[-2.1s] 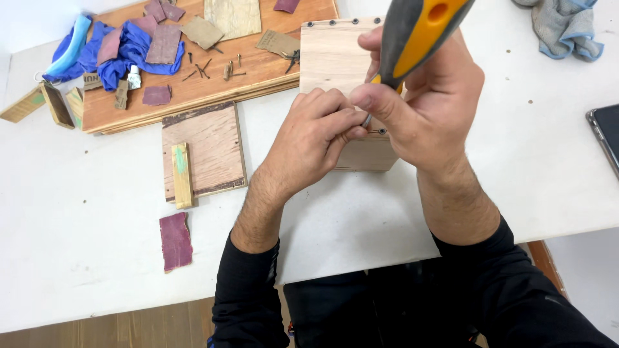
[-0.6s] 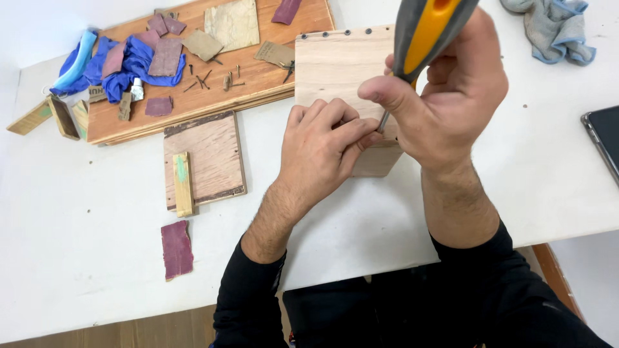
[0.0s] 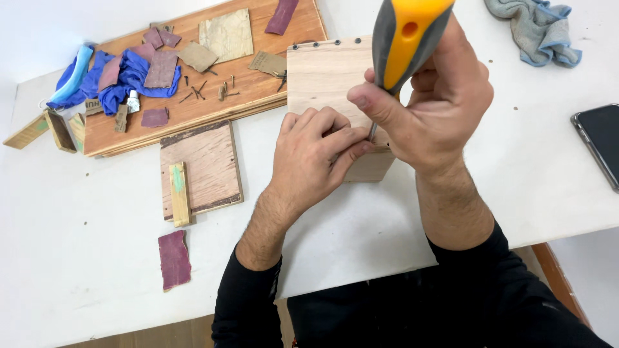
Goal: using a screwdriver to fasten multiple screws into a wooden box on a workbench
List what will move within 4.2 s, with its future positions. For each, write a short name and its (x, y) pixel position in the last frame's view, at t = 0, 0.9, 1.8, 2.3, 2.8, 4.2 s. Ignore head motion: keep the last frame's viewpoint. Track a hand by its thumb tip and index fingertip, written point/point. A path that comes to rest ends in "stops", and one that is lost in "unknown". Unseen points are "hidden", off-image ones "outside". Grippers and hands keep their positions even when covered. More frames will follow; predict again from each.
yellow and gray screwdriver: (404, 48) (405, 56) (409, 91) (372, 105) (357, 91) (363, 84)
wooden box: (334, 97) (338, 103) (326, 122) (319, 125) (319, 130) (326, 127)
dark screw: hidden (366, 144) (339, 173) (337, 175) (334, 177) (340, 176)
left hand: (371, 144)/(364, 136) (315, 106)/(310, 93) (294, 106)/(313, 98) (296, 107)/(315, 96) stops
right hand: (352, 83)/(407, 9) (349, 107)/(395, 62) (342, 135)/(362, 111) (363, 161)/(326, 68) (389, 122)/(326, 66) (341, 137)/(364, 56)

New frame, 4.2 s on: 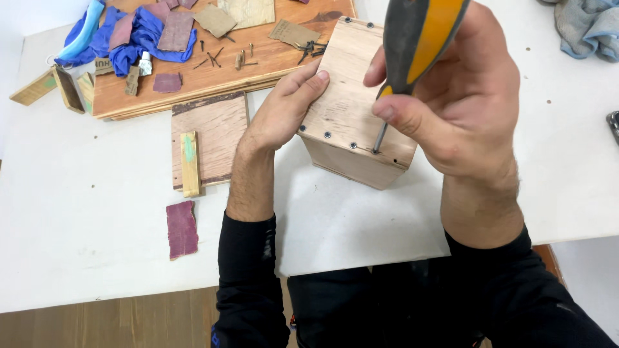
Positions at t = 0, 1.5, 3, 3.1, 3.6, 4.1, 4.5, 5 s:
yellow and gray screwdriver: (416, 48) (415, 29) (440, 37) (441, 40) (425, 43) (408, 38) (427, 28) (415, 20)
wooden box: (353, 102) (354, 99) (358, 90) (358, 91) (353, 94) (345, 89) (355, 87) (354, 82)
left hand: (327, 74)/(347, 66) (332, 72)/(347, 57) (391, 133)/(398, 143) (388, 132)/(393, 147) (392, 138)/(387, 146) (395, 142)/(399, 110) (398, 138)/(385, 135) (398, 136)/(392, 136)
right hand: (381, 108)/(421, 15) (371, 100)/(377, 39) (392, 109)/(389, 44) (394, 109)/(387, 43) (424, 99)/(374, 48) (424, 76)/(385, 20) (394, 84)/(429, 20) (442, 53)/(405, 38)

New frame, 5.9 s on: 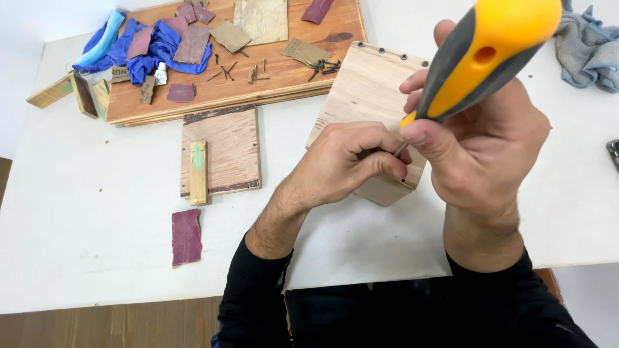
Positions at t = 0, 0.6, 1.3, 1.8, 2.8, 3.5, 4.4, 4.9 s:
yellow and gray screwdriver: (474, 66) (454, 54) (456, 65) (467, 60) (461, 65) (444, 61) (468, 63) (454, 62)
left hand: (406, 165)/(403, 166) (402, 164)/(399, 160) (402, 168)/(399, 164) (403, 163)/(401, 161) (403, 160)/(406, 161) (407, 171)/(408, 107) (406, 162)/(394, 160) (406, 161)/(416, 156)
right hand: (412, 131)/(435, 77) (438, 120)/(432, 32) (456, 116)/(440, 20) (411, 112)/(427, 79) (464, 111)/(457, 59) (455, 110)/(533, 4) (427, 115)/(457, 49) (461, 95)/(432, 58)

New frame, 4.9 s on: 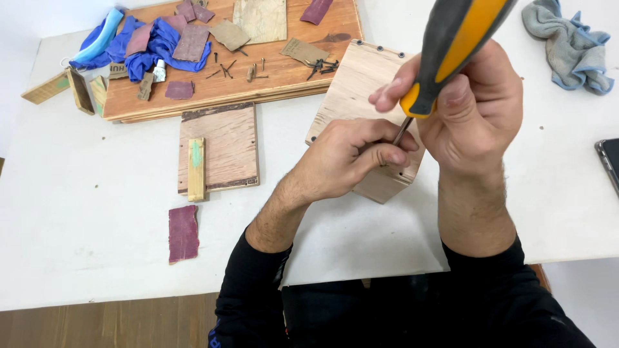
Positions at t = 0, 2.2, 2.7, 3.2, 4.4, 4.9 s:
yellow and gray screwdriver: (453, 53) (429, 37) (448, 67) (468, 78) (469, 47) (454, 54)
wooden box: (368, 108) (386, 94) (386, 94) (373, 104) stops
dark screw: hidden (421, 129) (399, 137) hidden hidden hidden
right hand: (460, 84)/(431, 50) (434, 88)/(436, 25) (443, 94)/(470, 41) (443, 130)/(417, 111) (424, 110)/(421, 28) (441, 97)/(432, 25)

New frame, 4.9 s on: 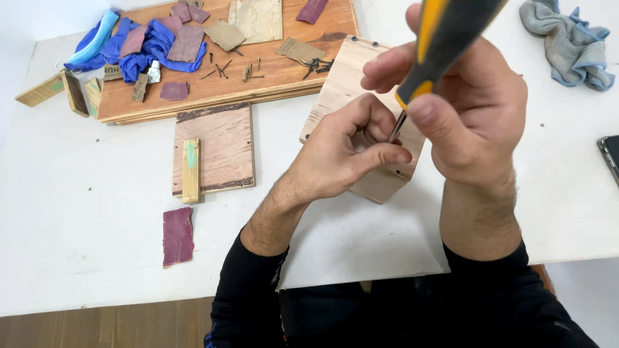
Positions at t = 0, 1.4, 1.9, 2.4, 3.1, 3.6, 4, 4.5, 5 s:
yellow and gray screwdriver: (443, 46) (459, 55) (565, 85) (547, 69) (573, 52) (534, 58) (473, 25) (427, 66) (575, 16)
wooden box: (360, 102) (369, 105) (374, 113) (374, 113) (374, 113) (374, 113) (378, 117) (367, 132) (371, 132)
left hand: (408, 153)/(384, 140) (400, 173)/(393, 131) (369, 158)/(364, 150) (261, 72)/(262, 63) (298, 81)/(297, 61) (346, 141)/(346, 92) (361, 176)/(335, 108) (298, 155)/(296, 91) (367, 184)/(369, 141)
right hand: (430, 91)/(420, 18) (418, 98)/(416, 20) (562, 81)/(515, 37) (586, 59)/(524, 63) (604, 54)/(551, 50) (580, 21)/(508, 21) (461, 13)/(461, 26) (425, 81)/(444, 81) (513, 11)/(495, 33)

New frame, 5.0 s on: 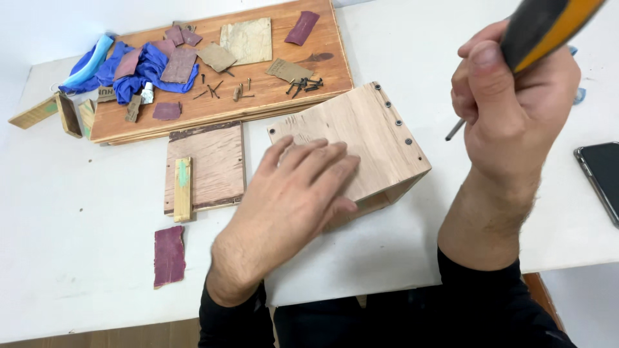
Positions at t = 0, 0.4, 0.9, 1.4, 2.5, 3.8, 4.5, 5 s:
yellow and gray screwdriver: (527, 43) (533, 47) (458, 54) (463, 54) (459, 67) (437, 73) (437, 89) (472, 90)
wooden box: (353, 150) (355, 149) (353, 148) (354, 147) (354, 149) (327, 165) stops
left hand: (352, 199)/(352, 157) (359, 208)/(366, 153) (361, 212)/(368, 154) (354, 186)/(368, 149) (357, 180)/(364, 141) (399, 174)/(396, 163) (396, 177)/(399, 174) (404, 182)/(399, 152)
right hand: (472, 40)/(461, 58) (489, 47)/(465, 61) (443, 42)/(444, 46) (437, 65)/(424, 88) (437, 131)/(444, 123) (380, 126)/(382, 111) (388, 133)/(494, 38) (443, 142)/(426, 84)

